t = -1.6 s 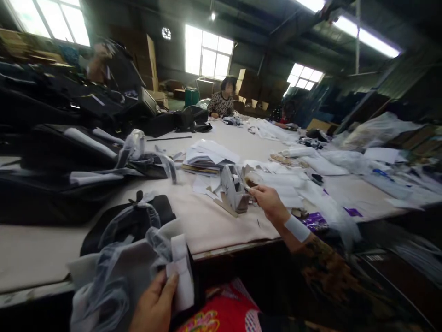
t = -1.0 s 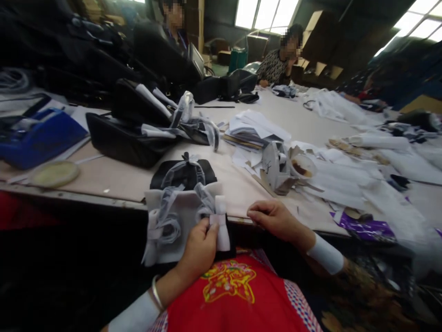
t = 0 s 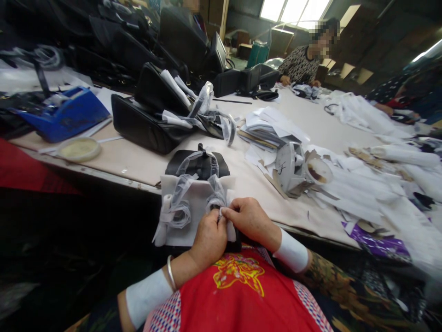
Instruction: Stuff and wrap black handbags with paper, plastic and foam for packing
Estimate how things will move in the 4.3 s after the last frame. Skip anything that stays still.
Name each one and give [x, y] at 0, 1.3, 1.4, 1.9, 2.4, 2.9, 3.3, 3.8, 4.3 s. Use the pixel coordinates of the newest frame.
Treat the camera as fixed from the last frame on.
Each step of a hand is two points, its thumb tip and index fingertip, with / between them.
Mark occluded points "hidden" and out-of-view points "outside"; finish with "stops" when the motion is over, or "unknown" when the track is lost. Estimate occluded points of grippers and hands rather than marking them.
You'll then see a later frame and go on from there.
left hand: [224, 215]/[228, 220] [229, 216]/[232, 216] [229, 216]/[232, 215] [233, 220]/[236, 214] [211, 220]/[213, 209] [211, 199]/[208, 181] [212, 195]/[208, 179] [219, 192]/[211, 177] [157, 175]/[157, 174]
right hand: [223, 210]/[230, 220] [238, 212]/[239, 218] [242, 207]/[240, 213] [236, 212]/[233, 219] [228, 215]/[229, 211] [213, 202]/[218, 180] [217, 197]/[219, 179] [217, 189]/[216, 177] [240, 203]/[236, 199]

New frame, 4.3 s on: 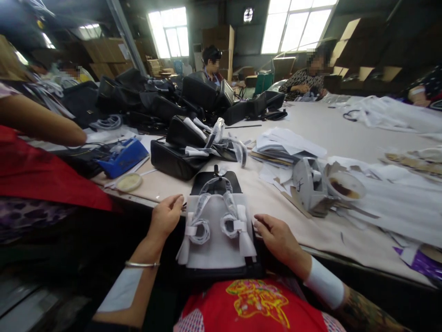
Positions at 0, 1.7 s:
black handbag with plastic-wrapped straps and white foam: [217, 226] [188, 191]
left hand: [183, 197]/[183, 196] [192, 162]/[197, 154]
right hand: [256, 221]/[252, 217] [259, 248]/[251, 247]

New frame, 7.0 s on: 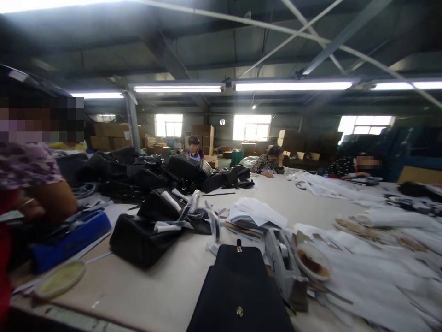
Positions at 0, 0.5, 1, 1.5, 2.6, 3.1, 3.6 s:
black flap handbag with gold clasp: [240, 304] [240, 304] [240, 304] outside outside outside [236, 314]

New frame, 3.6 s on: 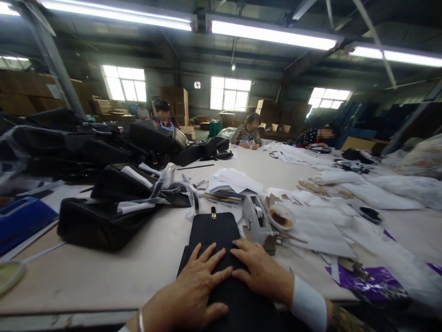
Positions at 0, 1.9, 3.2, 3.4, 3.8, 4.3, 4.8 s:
black flap handbag with gold clasp: [215, 281] [220, 293] stops
white wrapping paper sheet: hidden [229, 180] [211, 215] [215, 240] [209, 236] [211, 231] [211, 214]
left hand: [222, 319]/[237, 270] [231, 184]/[230, 185] [185, 218]/[191, 220] [184, 238]/[191, 235] [181, 227]/[177, 224] unknown
right hand: [235, 270]/[230, 248] [237, 191]/[233, 182] [238, 180]/[234, 174] [228, 205]/[225, 197] [231, 230]/[225, 220] [238, 252]/[235, 251] [237, 234]/[233, 234]

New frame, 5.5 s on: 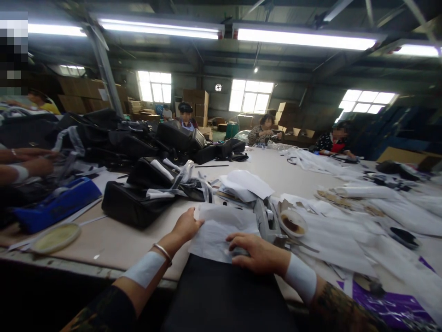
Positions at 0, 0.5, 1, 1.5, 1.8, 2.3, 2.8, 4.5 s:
white wrapping paper sheet: [222, 232] [226, 238] [227, 240] [227, 242] [225, 242] [226, 244] [229, 244] [234, 246]
left hand: [203, 220]/[195, 208] [206, 216]/[204, 209] [298, 226]/[279, 225] [237, 224]/[233, 220] [225, 238]/[222, 226] [231, 249]/[221, 228] [230, 248]/[233, 231] [233, 254]/[235, 233]
right hand: [235, 257]/[230, 251] [220, 251]/[216, 228] unknown

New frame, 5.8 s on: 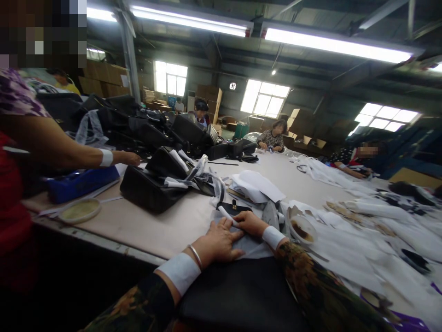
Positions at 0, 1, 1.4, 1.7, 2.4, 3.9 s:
black flap handbag with gold clasp: [236, 272] [236, 272] [236, 272] [236, 272] [236, 272] [243, 279]
white wrapping paper sheet: [242, 241] [242, 241] [242, 241] [242, 241] [242, 241] [251, 252]
small white foam roll: [227, 216] [251, 226] [240, 230] [239, 229] [231, 227] hidden
right hand: [235, 226]/[229, 222] [268, 263]/[266, 262] [247, 235]/[246, 233] [247, 237]/[245, 237] unknown

